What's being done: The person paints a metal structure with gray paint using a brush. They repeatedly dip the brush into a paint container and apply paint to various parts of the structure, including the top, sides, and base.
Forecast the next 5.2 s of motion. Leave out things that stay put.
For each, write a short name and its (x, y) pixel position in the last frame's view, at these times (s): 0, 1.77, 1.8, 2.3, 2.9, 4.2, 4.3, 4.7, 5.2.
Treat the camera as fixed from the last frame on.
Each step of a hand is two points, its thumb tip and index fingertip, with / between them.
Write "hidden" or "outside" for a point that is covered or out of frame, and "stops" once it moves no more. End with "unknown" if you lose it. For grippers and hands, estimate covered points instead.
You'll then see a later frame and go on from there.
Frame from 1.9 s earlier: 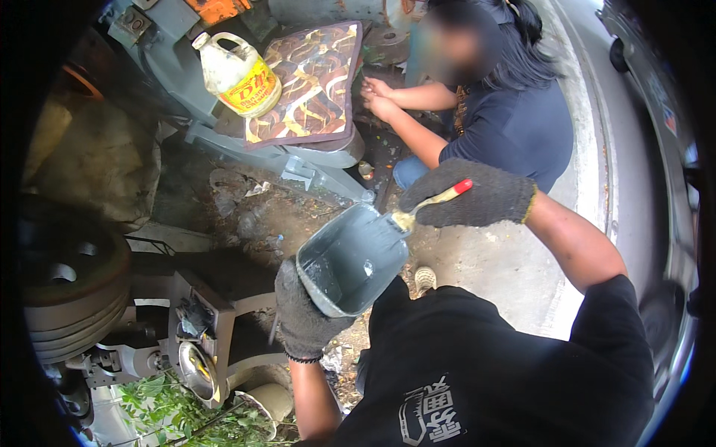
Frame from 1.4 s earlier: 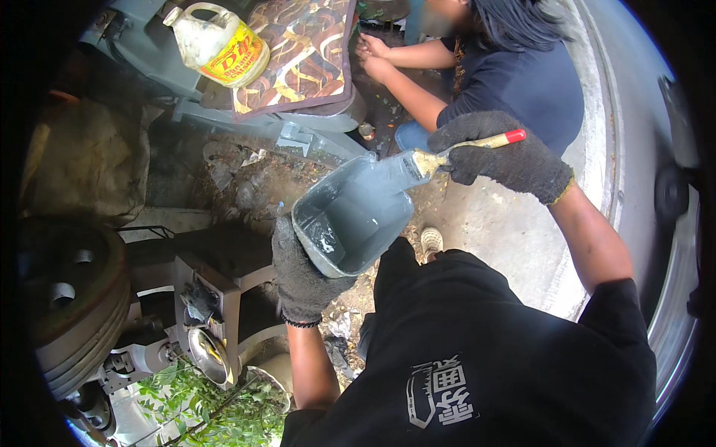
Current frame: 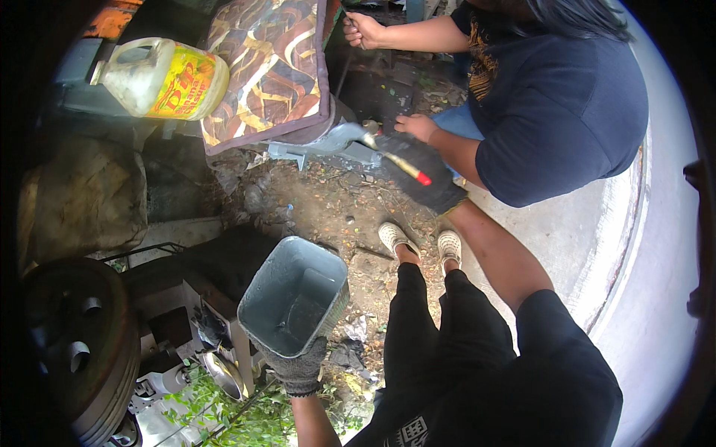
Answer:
gray paint container: (293, 297) (301, 303) (301, 304) (285, 301) (244, 263) (238, 263) (239, 271) (249, 275) (243, 262)
paintbrush with red-tipped handle: (383, 153) (385, 167) (392, 164) (323, 196) (299, 190) (285, 196) (274, 196) (343, 191) (302, 182)
left hand: (320, 330)/(259, 314) (327, 339)/(278, 316) (327, 340)/(278, 318) (301, 330)/(261, 310) (264, 302)/(220, 272) (255, 302)/(223, 278) (254, 307)/(229, 288) (270, 312)/(242, 293) (260, 303)/(239, 284)
right hand: (385, 167)/(376, 144) (375, 179)/(375, 160) (385, 174)/(385, 156) (325, 211)/(319, 191) (302, 207)/(293, 187) (283, 209)/(281, 193) (272, 208)/(268, 193) (346, 202)/(331, 187) (302, 197)/(292, 179)

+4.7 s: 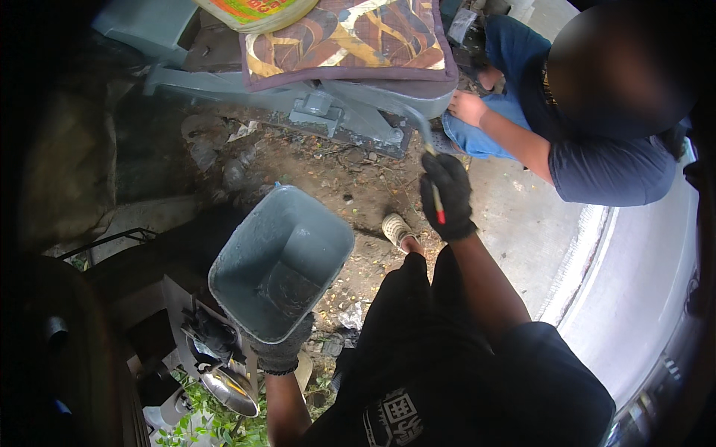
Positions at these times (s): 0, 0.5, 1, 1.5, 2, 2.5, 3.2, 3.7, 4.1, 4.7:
gray paint container: (281, 263) (267, 246) (270, 224) (246, 219) (257, 211) (268, 208) (322, 220) (343, 222) (361, 204) (365, 244)
paintbrush with red-tipped handle: (431, 162) (373, 146) (464, 155) (427, 155) (459, 146) (490, 103) (493, 102) (491, 159) (472, 72) (484, 112)
left hand: (309, 309)/(275, 288) (291, 299)/(263, 275) (284, 281)/(260, 257) (260, 276)/(241, 258) (268, 273)/(247, 247) (285, 272)/(253, 241) (357, 283)/(338, 269) (398, 276)/(355, 274) (407, 265)/(378, 252) (403, 290)/(376, 284)
right hand: (427, 175)/(422, 156) (368, 164)/(364, 140) (449, 168)/(459, 148) (419, 173)/(425, 151) (454, 159)/(458, 144) (487, 120)/(486, 112) (501, 114)/(491, 97) (497, 176)/(486, 155) (483, 87)/(473, 90) (489, 111)/(475, 109)

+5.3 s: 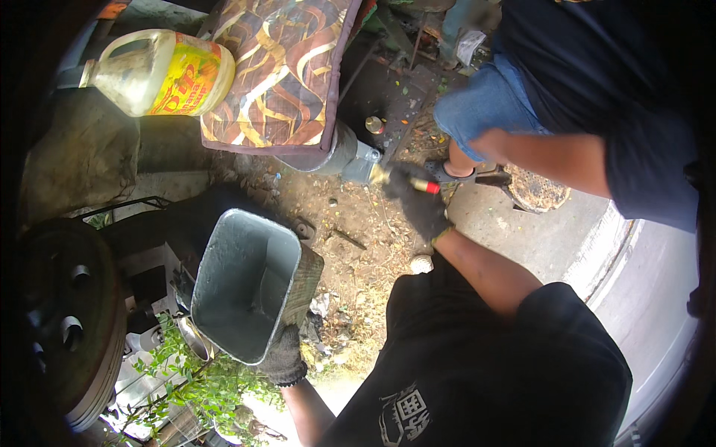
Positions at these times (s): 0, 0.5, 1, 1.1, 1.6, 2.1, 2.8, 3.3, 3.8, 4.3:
gray paint container: (253, 286) (262, 342) (286, 355) (287, 353) (344, 367) (529, 362) (676, 318) (687, 297) hidden (674, 248)
paintbrush with red-tipped handle: (389, 177) (359, 218) (359, 211) (370, 221) (441, 287) (581, 273) (654, 281) hidden hidden hidden
left hand: (281, 318)/(249, 310) (291, 366)/(247, 358) (316, 376)/(271, 373) (317, 374)/(275, 372) (380, 384)/(320, 373) (530, 380)/(489, 372) (649, 339)/(669, 294) (664, 342)/(693, 277) unknown
right hand: (394, 172)/(386, 169) (362, 229)/(353, 213) (361, 215)/(354, 204) (370, 231)/(363, 219) (442, 294)/(436, 282) (582, 277)/(575, 262) (652, 302)/(663, 291) unknown

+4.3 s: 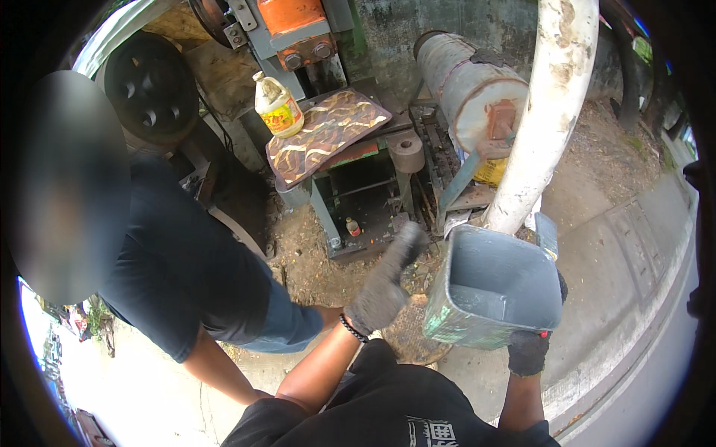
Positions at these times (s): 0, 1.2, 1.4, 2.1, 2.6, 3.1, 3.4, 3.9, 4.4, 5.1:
gray paint container: (496, 286) (499, 212) (498, 201) (484, 195) (481, 195) (468, 179) (469, 181) (461, 184) (423, 193) (385, 231)
paintbrush with red-tipped handle: (548, 250) (539, 163) (529, 153) (509, 151) (507, 152) (489, 135) (489, 132) (476, 131) (437, 144) (399, 193)
brown patterned mat: (327, 134) (362, 167) (363, 162) (350, 160) (351, 158) (344, 149) (351, 159) (347, 139) (340, 129) (340, 129)
left hand: (424, 299)/(411, 235) (356, 118)/(354, 119) (359, 115)/(357, 115) (355, 112)/(352, 109) (355, 113)/(353, 110) (286, 160)/(277, 168) (293, 164)/(287, 172) (285, 134)/(277, 137) (295, 172)/(283, 164) (312, 241)/(307, 228)
right hand: (507, 314)/(527, 289) (508, 222)/(524, 220) (507, 215)/(521, 211) (495, 201)/(506, 192) (489, 202)/(499, 194) (484, 192)/(491, 183) (485, 196)/(491, 179) (467, 198)/(482, 179) (425, 214)/(439, 184) (392, 248)/(396, 213)

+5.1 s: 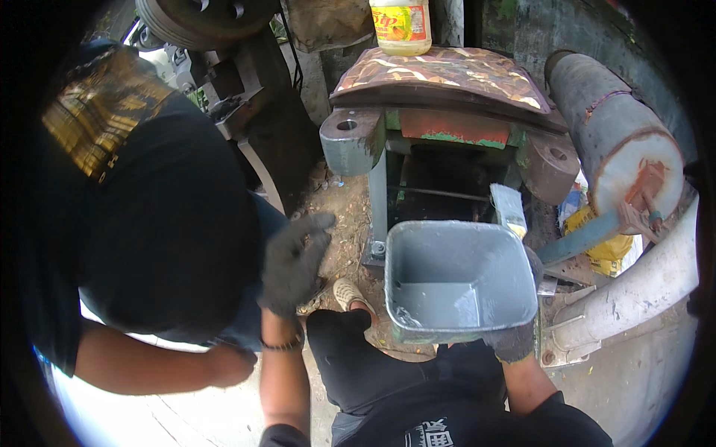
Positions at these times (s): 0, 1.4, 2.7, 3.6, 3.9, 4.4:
gray paint container: (460, 280) (434, 286) (432, 279) (345, 285) (340, 299) (340, 303)
paintbrush with red-tipped handle: (514, 223) (477, 235) (484, 225) (442, 227) (444, 228) (351, 286)
left hand: (322, 246)/(323, 216) (325, 124)/(334, 120) (309, 272)/(302, 259) (354, 328)/(312, 291) (347, 339)/(291, 296) (350, 338)/(295, 295)
right hand: (459, 322)/(491, 256) (490, 270)/(452, 261) (453, 305)/(457, 261) (441, 247)/(435, 228) (474, 257)/(458, 236) (364, 297)/(348, 290)

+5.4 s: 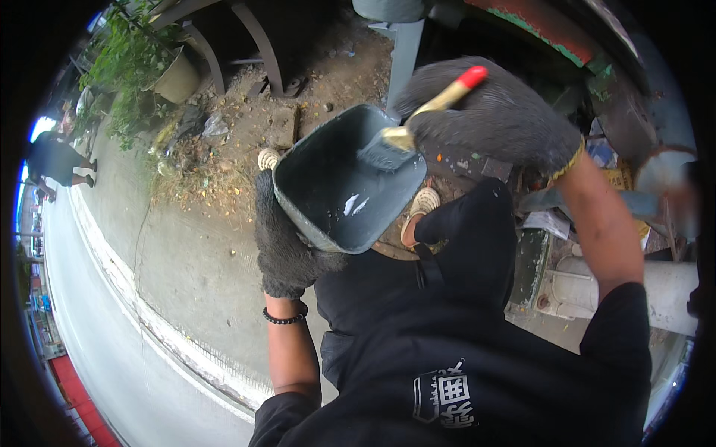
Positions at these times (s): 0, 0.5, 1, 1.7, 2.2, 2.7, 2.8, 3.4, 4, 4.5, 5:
gray paint container: (348, 180) (326, 151) (325, 132) (304, 147) (296, 153) (297, 154) (294, 155) (291, 156) (255, 181) (241, 191) (248, 182)
paintbrush with red-tipped handle: (414, 125) (441, 131) (484, 18) (474, 34) (481, 28) (442, 54) (441, 59) (447, 33) (503, 29) (418, 21) (459, 16)
left hand: (348, 232)/(280, 170) (339, 200)/(291, 151) (342, 186)/(275, 136) (313, 190)/(266, 155) (316, 202)/(265, 164) (313, 198)/(269, 162) (307, 201)/(264, 164) (300, 205)/(266, 167) (282, 231)/(235, 199) (268, 242)/(226, 210) (274, 234)/(229, 201)
right hand: (434, 145)/(403, 114) (473, 119)/(454, 117) (477, 31)/(483, 20) (469, 46)/(481, 26) (484, 36)/(478, 27) (434, 73)/(448, 48) (436, 78)/(448, 54) (435, 49)/(449, 29) (497, 30)/(495, 21) (415, 34)/(422, 14) (457, 24)/(462, 9)

